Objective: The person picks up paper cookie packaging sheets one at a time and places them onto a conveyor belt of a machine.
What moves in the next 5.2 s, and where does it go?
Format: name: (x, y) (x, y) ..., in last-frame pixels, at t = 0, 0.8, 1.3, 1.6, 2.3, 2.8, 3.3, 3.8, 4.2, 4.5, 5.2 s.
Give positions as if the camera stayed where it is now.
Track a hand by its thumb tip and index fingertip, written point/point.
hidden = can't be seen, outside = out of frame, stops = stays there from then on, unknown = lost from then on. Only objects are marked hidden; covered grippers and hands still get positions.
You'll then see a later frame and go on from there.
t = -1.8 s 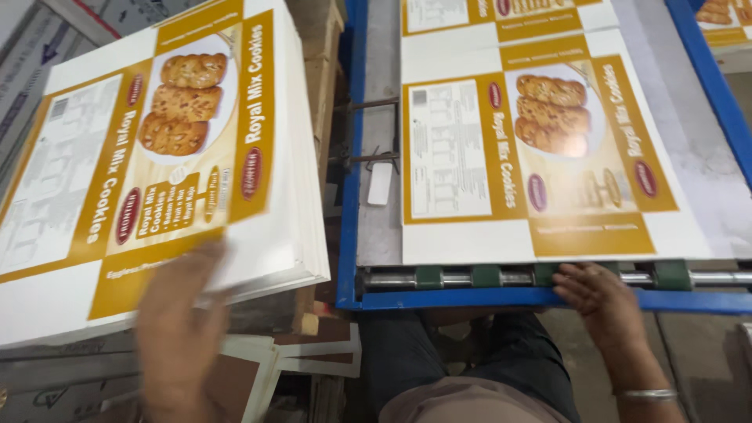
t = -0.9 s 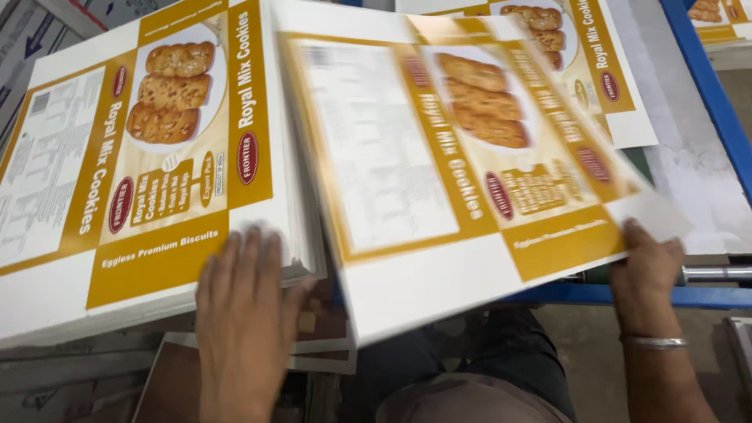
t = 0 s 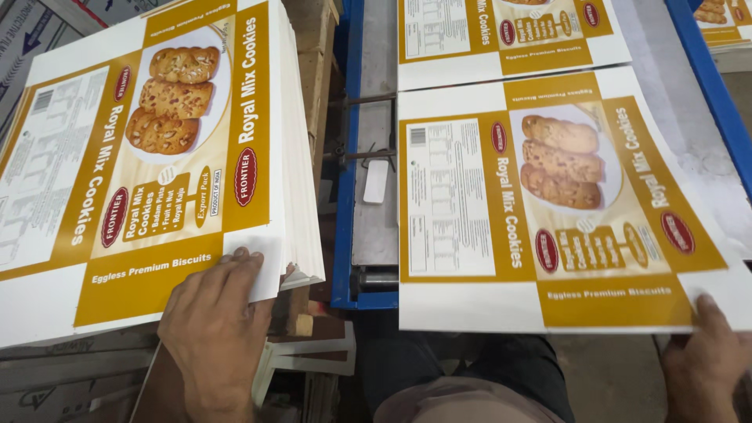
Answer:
printed cookie packaging sheet: (537, 194) (502, 109) (502, 109) (502, 109) (502, 109) (502, 109) hidden hidden hidden hidden hidden
printed cookie packaging sheet: (127, 159) (116, 163) (304, 181) (471, 139) (523, 197) (529, 116) stops
printed cookie packaging sheet: hidden hidden (98, 173) (98, 173) (133, 161) (120, 170) (264, 168) (474, 138) (541, 191) (531, 196) (519, 28)
printed cookie packaging sheet: hidden hidden hidden hidden hidden hidden (79, 143) (79, 143) (135, 148) (127, 149) (134, 162)
left hand: (261, 290)/(254, 259) (144, 259)/(142, 229) (409, 317)/(379, 264) (265, 279)/(246, 242) (252, 287)/(246, 255) (242, 315)/(236, 263) (450, 306)/(445, 254) (275, 286)/(259, 236) (254, 281)/(248, 248) (255, 276)/(245, 249) (198, 305)/(206, 254)
right hand: (702, 301)/(712, 279) (569, 272)/(552, 261) (551, 229)/(549, 204) (645, 214)/(652, 196) (707, 299)/(705, 287) (584, 254)/(571, 249) (484, 285)/(456, 254) (636, 222)/(646, 203) (713, 311)/(730, 291) (721, 314)/(728, 292) (580, 266)/(569, 255)

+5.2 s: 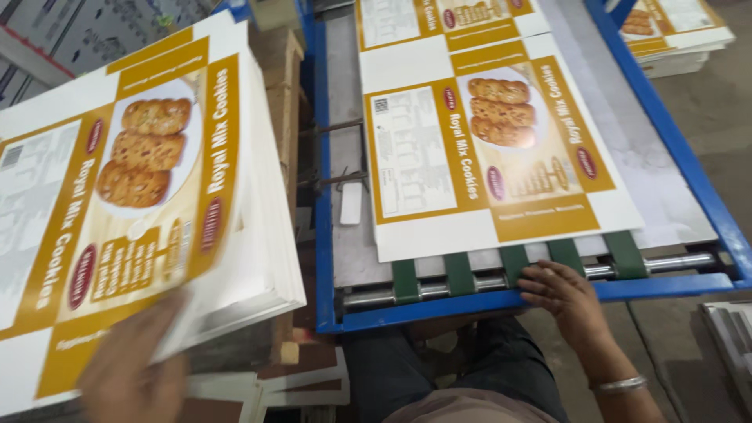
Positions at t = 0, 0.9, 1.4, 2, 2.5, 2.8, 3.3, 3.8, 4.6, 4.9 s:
printed cookie packaging sheet: (100, 209) (448, 167) (501, 223) (485, 174) (414, 59) (414, 59) (414, 59) (414, 59) (414, 59) hidden
printed cookie packaging sheet: hidden (104, 198) (85, 194) (90, 205) (149, 213) (275, 200) (487, 185) (487, 208) (458, 142) (440, 107)
printed cookie packaging sheet: hidden hidden hidden hidden outside outside (83, 187) (91, 184) (85, 201) (84, 198)
left hand: (173, 346)/(179, 294) (255, 307)/(216, 266) (212, 308)/(208, 287) (225, 315)/(209, 292) (301, 308)/(293, 268) (398, 344)/(365, 288) (238, 297)/(214, 261) (220, 302)/(211, 276) (221, 337)/(202, 285) (123, 318)/(112, 280)
right hand: (549, 270)/(539, 261) (612, 236)/(625, 224) (676, 317)/(667, 303) (586, 256)/(576, 254) (482, 286)/(456, 265) (488, 246)/(484, 224) (629, 248)/(650, 236) (651, 306)/(665, 283) (552, 219)/(541, 216) (522, 230)/(509, 227)

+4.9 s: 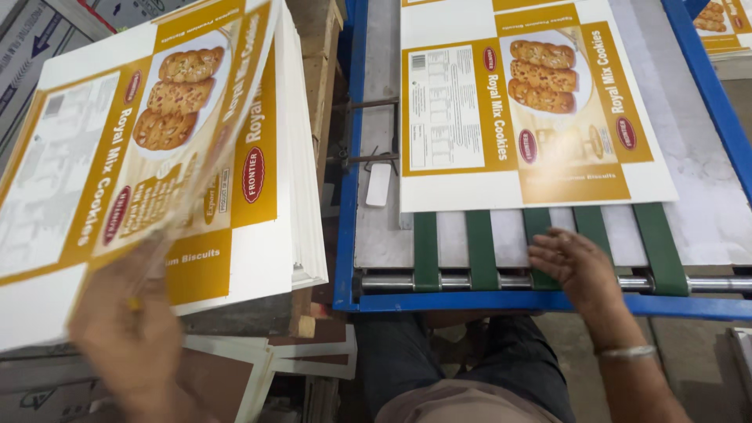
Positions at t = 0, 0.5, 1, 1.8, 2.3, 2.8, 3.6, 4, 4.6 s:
printed cookie packaging sheet: (132, 153) (361, 157) (547, 171) (533, 148) outside stops
printed cookie packaging sheet: hidden (144, 152) (149, 137) (151, 141) (270, 154) (503, 136) (538, 189) (531, 149) outside
printed cookie packaging sheet: hidden hidden hidden hidden (89, 156) (89, 156) (144, 132) (137, 134) (201, 144)
left hand: (161, 274)/(153, 236) (408, 325)/(380, 264) (261, 277)/(260, 239) (250, 294)/(249, 244) (434, 284)/(429, 237) (286, 263)/(257, 218) (261, 269)/(252, 238) (267, 280)/(254, 242) (359, 270)/(356, 227)
right hand: (562, 231)/(547, 226) (562, 224)/(557, 202) (704, 277)/(717, 269) (602, 257)/(589, 251) (494, 283)/(471, 249) (656, 228)/(671, 211) (703, 296)/(714, 284) (628, 249)/(618, 238) (514, 269)/(489, 246)

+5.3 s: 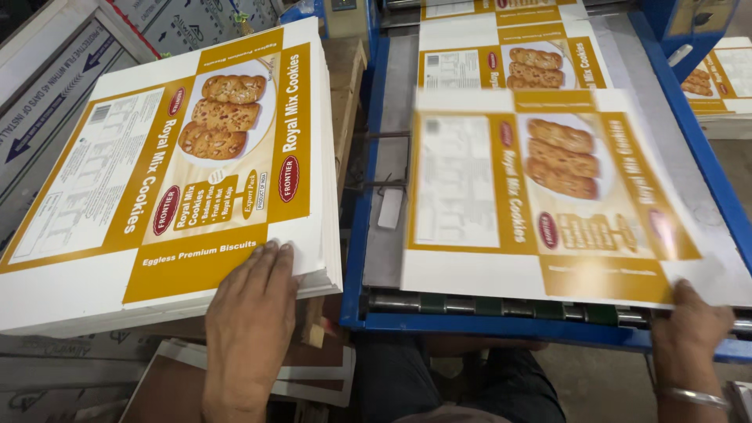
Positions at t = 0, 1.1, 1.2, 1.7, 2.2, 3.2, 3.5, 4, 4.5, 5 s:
printed cookie packaging sheet: (535, 186) (551, 171) (529, 39) (529, 39) (529, 39) (529, 39) (529, 39) (529, 39) hidden hidden
printed cookie packaging sheet: (179, 159) (199, 157) (198, 159) (306, 172) (509, 180) (550, 192) (521, 59) stops
printed cookie packaging sheet: hidden hidden hidden (122, 164) (122, 164) (198, 152) (188, 154) (339, 173) (531, 190) (548, 243)
printed cookie packaging sheet: hidden hidden hidden hidden hidden hidden hidden (177, 159) (177, 159) (207, 151)
left hand: (295, 276)/(285, 245) (292, 300)/(290, 257) (289, 302)/(287, 258) (458, 307)/(448, 261) (306, 279)/(291, 243) (301, 297)/(292, 260) (214, 251)/(217, 225) (486, 351)/(473, 292) (295, 277)/(287, 244) (280, 282)/(279, 244)
right hand: (680, 281)/(696, 278) (634, 281)/(622, 274) (620, 289)/(605, 282) (505, 296)/(483, 261) (666, 268)/(682, 251) (662, 285)/(664, 277) (591, 299)/(577, 292) (511, 282)/(498, 261) (678, 279)/(700, 269) (708, 363)/(714, 346)

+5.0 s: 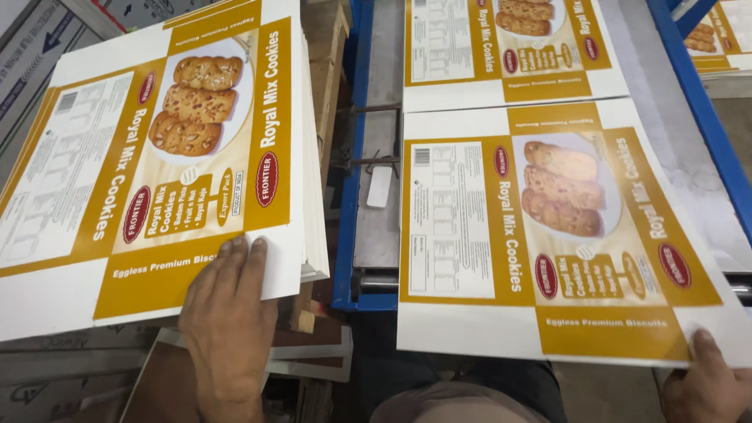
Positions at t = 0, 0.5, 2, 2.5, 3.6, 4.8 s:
printed cookie packaging sheet: (538, 223) (528, 169) (505, 33) (505, 33) hidden hidden
printed cookie packaging sheet: (153, 155) (150, 159) (540, 190) (536, 196) (538, 92) (538, 92)
printed cookie packaging sheet: hidden hidden (155, 148) (164, 149) (363, 149) (534, 192)
printed cookie packaging sheet: hidden hidden hidden hidden (137, 154) (163, 144)
left hand: (262, 281)/(257, 243) (271, 278)/(262, 245) (280, 266)/(268, 234) (282, 276)/(272, 246) (425, 329)/(399, 273) (280, 277)/(277, 243)
right hand: (698, 333)/(703, 316) (651, 256)/(650, 249) (706, 292)/(708, 280) (708, 287)/(717, 276) (544, 237)/(543, 214) (679, 282)/(696, 268)

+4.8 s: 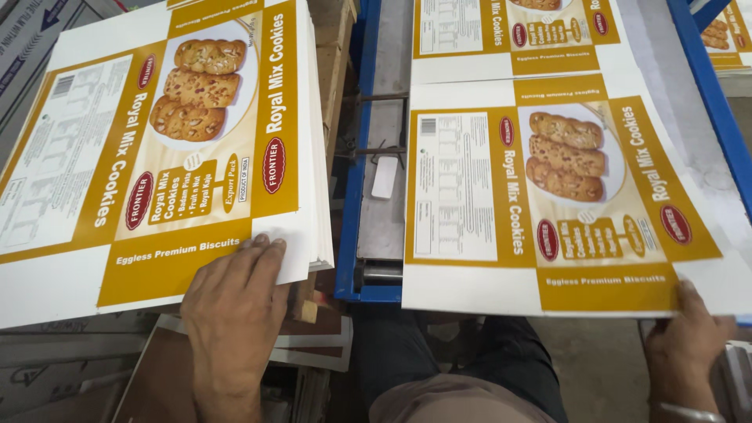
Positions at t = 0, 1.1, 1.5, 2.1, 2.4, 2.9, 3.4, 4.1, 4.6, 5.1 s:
printed cookie packaging sheet: (538, 190) (510, 21) (510, 21) (510, 21) (510, 21) hidden hidden hidden hidden hidden
printed cookie packaging sheet: (155, 141) (338, 156) (519, 154) (539, 201) (537, 171) (514, 16) stops
printed cookie packaging sheet: hidden (130, 144) (130, 144) (161, 132) (160, 139) (143, 138) (298, 155) (549, 187) (540, 182) (524, 118)
printed cookie packaging sheet: hidden hidden hidden hidden hidden hidden (115, 155) (162, 140) (170, 150) (165, 150)
left hand: (279, 278)/(275, 244) (419, 334)/(393, 276) (288, 264)/(277, 227) (272, 270)/(267, 234) (276, 280)/(272, 242) (162, 244)/(158, 218) (445, 331)/(421, 271) (272, 275)/(271, 238) (278, 276)/(269, 241) (221, 268)/(224, 224)
right hand: (684, 284)/(702, 269) (550, 239)/(545, 217) (671, 252)/(693, 229) (705, 325)/(704, 314) (679, 260)/(686, 248) (558, 263)/(541, 254) (532, 244)/(525, 221) (707, 309)/(698, 299) (694, 270)/(706, 253) (574, 265)/(561, 255)

